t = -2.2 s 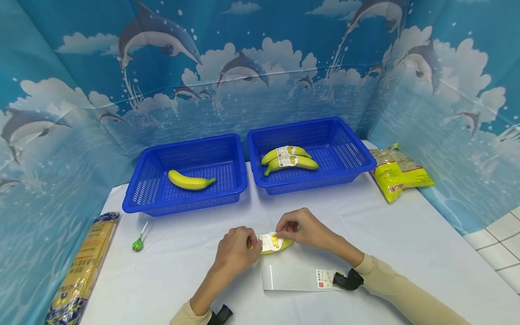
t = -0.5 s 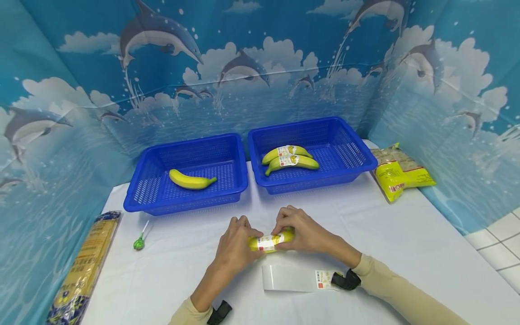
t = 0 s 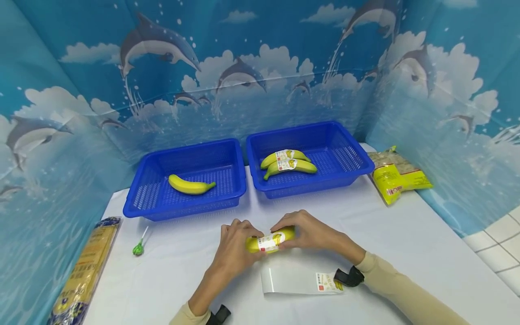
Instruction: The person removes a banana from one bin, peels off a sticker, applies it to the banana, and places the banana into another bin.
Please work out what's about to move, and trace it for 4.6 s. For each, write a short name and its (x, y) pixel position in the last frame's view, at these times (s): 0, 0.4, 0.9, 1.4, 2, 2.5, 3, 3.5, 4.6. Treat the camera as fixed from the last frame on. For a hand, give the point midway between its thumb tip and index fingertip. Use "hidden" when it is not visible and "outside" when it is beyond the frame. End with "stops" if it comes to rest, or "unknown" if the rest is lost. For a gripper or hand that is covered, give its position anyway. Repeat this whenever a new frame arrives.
yellow banana: (268, 242) (270, 240) (276, 239) (282, 241) (294, 246) (301, 239) (302, 190) (291, 170) (288, 177)
banana label sticker: (272, 240) (276, 238) (283, 237) (290, 237) (303, 241) (313, 233) (316, 187) (302, 168) (293, 176)
left hand: (272, 246) (276, 241) (267, 207) (263, 195) (263, 190) (267, 189) stops
right hand: (283, 241) (286, 239) (294, 236) (300, 236) (312, 239) (323, 231) (326, 186) (310, 166) (303, 174)

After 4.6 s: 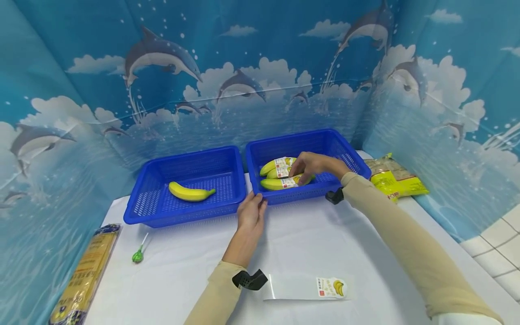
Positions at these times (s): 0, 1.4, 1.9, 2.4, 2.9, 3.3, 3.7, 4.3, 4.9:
left hand: (267, 192) (267, 192) (267, 192) (267, 193) (265, 198) (258, 206) (237, 209) (138, 200) (132, 216)
right hand: (301, 181) (304, 182) (302, 176) (293, 178) (280, 182) (265, 189) (253, 197) stops

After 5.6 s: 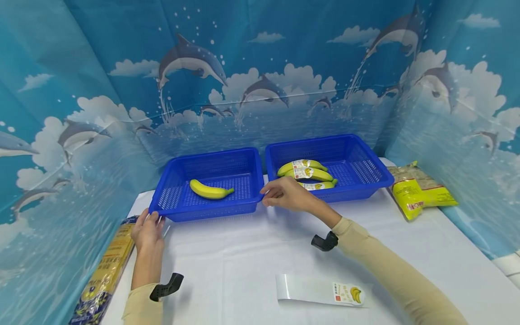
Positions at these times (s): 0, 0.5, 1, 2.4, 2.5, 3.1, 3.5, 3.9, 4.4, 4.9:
yellow banana: (210, 192) (210, 192) (210, 192) (210, 192) (210, 192) (209, 192) (214, 195) (215, 195) (214, 188) (217, 182)
right hand: (271, 200) (269, 197) (252, 180) (228, 185) (229, 185) (232, 191) (239, 195) (242, 194) (239, 184) (248, 176)

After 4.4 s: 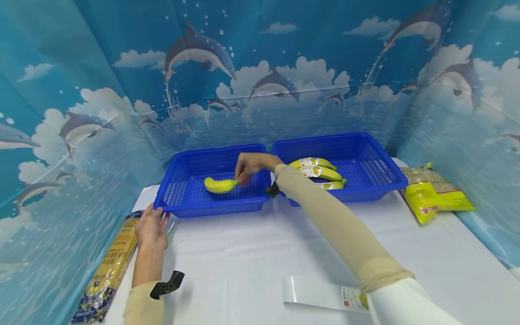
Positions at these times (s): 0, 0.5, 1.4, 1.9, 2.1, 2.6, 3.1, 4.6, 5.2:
yellow banana: (220, 186) (224, 180) (252, 207) (267, 229) (273, 240) (284, 254) (287, 255) (290, 252) (290, 252)
right hand: (245, 182) (255, 175) (291, 195) (307, 216) (312, 224) (320, 237) (322, 239) (321, 238) (324, 228)

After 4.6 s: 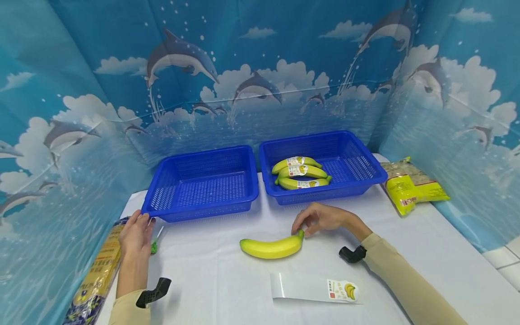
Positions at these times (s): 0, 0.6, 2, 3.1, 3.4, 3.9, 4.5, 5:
banana label sticker: (343, 291) (343, 291) (339, 293) (301, 258) (294, 249) (294, 253) stops
white sticker backing strip: (316, 288) (316, 288) (312, 292) (268, 262) (263, 258) stops
left hand: (149, 212) (187, 209) (317, 284) (284, 259) (279, 254) (288, 252) stops
right hand: (307, 234) (309, 224) (309, 233) (301, 248) (295, 249) (292, 249) (296, 251) (298, 251)

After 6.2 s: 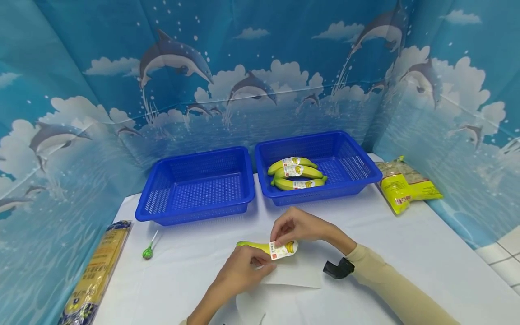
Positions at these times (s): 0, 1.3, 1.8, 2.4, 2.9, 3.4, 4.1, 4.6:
yellow banana: (266, 248) (266, 248) (266, 248) (269, 252) (269, 252) (267, 250) (275, 250) (293, 244)
banana label sticker: (284, 248) (271, 249) (272, 250) (271, 252) (272, 250) (272, 250) (276, 249) (297, 244)
left hand: (283, 266) (266, 254) (266, 255) (271, 249) (271, 250) (272, 252) (277, 247) (276, 213)
right hand: (282, 245) (278, 243) (277, 245) (278, 249) (280, 252) (281, 254) (279, 250) (299, 241)

